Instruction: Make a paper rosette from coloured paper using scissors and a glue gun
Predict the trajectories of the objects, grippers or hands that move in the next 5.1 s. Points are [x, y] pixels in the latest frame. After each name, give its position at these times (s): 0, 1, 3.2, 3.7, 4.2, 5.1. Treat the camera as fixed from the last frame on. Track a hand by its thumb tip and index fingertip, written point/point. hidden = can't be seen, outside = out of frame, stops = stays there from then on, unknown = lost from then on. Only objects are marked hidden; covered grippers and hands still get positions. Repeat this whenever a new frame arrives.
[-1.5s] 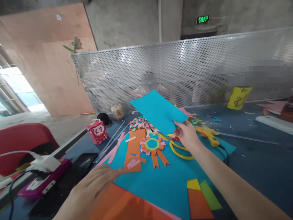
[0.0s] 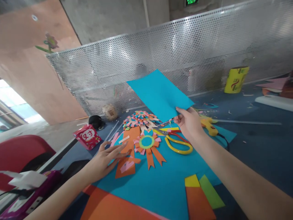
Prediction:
blue paper sheet: [160, 95] [160, 96] [166, 99] [162, 100] [151, 103] [122, 121]
left hand: [116, 155]/[127, 144] [129, 145]/[125, 150] unknown
right hand: [175, 108]/[181, 107] [175, 108]/[181, 107] [171, 112]/[180, 113] [169, 114]/[177, 114] [163, 117]/[166, 113] [178, 143]/[179, 137]

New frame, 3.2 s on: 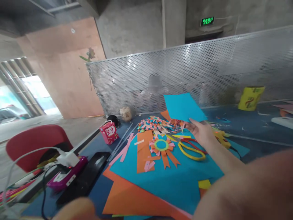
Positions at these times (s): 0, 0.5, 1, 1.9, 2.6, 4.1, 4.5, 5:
blue paper sheet: [184, 108] [181, 108] [171, 110] [142, 122] [130, 119] [132, 116] stops
yellow and red handled scissors: [186, 147] [186, 147] [186, 147] [186, 146] hidden [182, 138] stops
right hand: [188, 119]/[196, 121] [186, 120]/[193, 122] [181, 123]/[183, 119] [191, 149]/[191, 144] unknown

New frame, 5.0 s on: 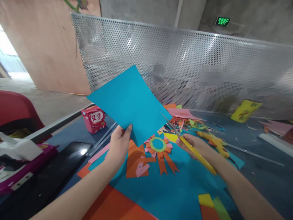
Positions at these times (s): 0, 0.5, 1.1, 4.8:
blue paper sheet: [130, 105] [130, 104] [130, 104] [146, 114]
left hand: [133, 124]/[134, 119] [133, 124]/[134, 123] [133, 124]/[134, 124] [145, 128]/[145, 122]

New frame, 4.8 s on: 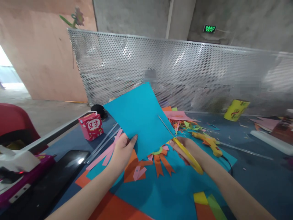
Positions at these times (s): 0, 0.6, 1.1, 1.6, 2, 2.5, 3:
blue paper sheet: [141, 119] [143, 121] [145, 124] [145, 125] [146, 125] [147, 126] [152, 129]
left hand: [140, 133]/[141, 126] [142, 134]/[143, 128] [144, 135]/[145, 129] [145, 136]/[146, 131] [145, 137]/[147, 133] [145, 137]/[147, 133] [147, 141]/[150, 136]

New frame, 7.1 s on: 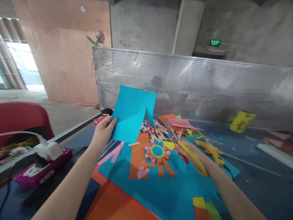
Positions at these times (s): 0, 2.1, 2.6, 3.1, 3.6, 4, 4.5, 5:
blue paper sheet: [133, 113] [168, 150] [152, 146] [124, 167] [127, 175] stops
yellow and red handled scissors: [182, 145] [191, 143] [188, 146] [189, 144] [191, 141] [190, 141] [194, 139] [186, 144]
narrow blue paper strip: hidden hidden [172, 126] [170, 140] [170, 140] [173, 141] [172, 135] [184, 146]
left hand: [119, 118]/[121, 117] [158, 161]/[156, 166] [140, 151]/[135, 153] [114, 150]/[111, 149] [153, 136]/[158, 135] [153, 135]/[158, 134] [153, 129]/[154, 128] [159, 126]/[155, 118]
right hand: [171, 145]/[177, 151] [179, 134]/[185, 146] [174, 136]/[178, 150] [175, 135]/[178, 146] [177, 132]/[180, 142] [176, 133]/[180, 143] [180, 133]/[181, 137] [169, 146]/[174, 142]

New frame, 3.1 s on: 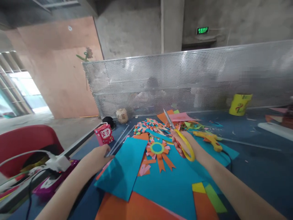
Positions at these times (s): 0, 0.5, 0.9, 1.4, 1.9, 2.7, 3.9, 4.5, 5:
blue paper sheet: [125, 167] [127, 173] stops
yellow and red handled scissors: [179, 136] [182, 133] [181, 134] [184, 131] [176, 137] [169, 148] [177, 144] [169, 153] [169, 153]
narrow blue paper strip: [158, 135] [158, 135] [166, 136] [160, 131] [158, 139] [124, 135] [128, 142] [153, 153] [158, 150]
left hand: [116, 154]/[114, 154] [152, 135]/[156, 133] [152, 134]/[156, 132] [149, 128]/[151, 128] [151, 125]/[148, 118] [138, 128]/[137, 131] [148, 137]/[142, 141] [156, 145]/[155, 151] [158, 153]/[150, 146]
right hand: [169, 130]/[173, 140] [171, 127]/[176, 135] [170, 128]/[176, 137] [173, 127]/[176, 131] [165, 142]/[169, 137] [162, 148]/[166, 146] [174, 145]/[179, 145] [161, 139]/[164, 143] [163, 141]/[167, 146]

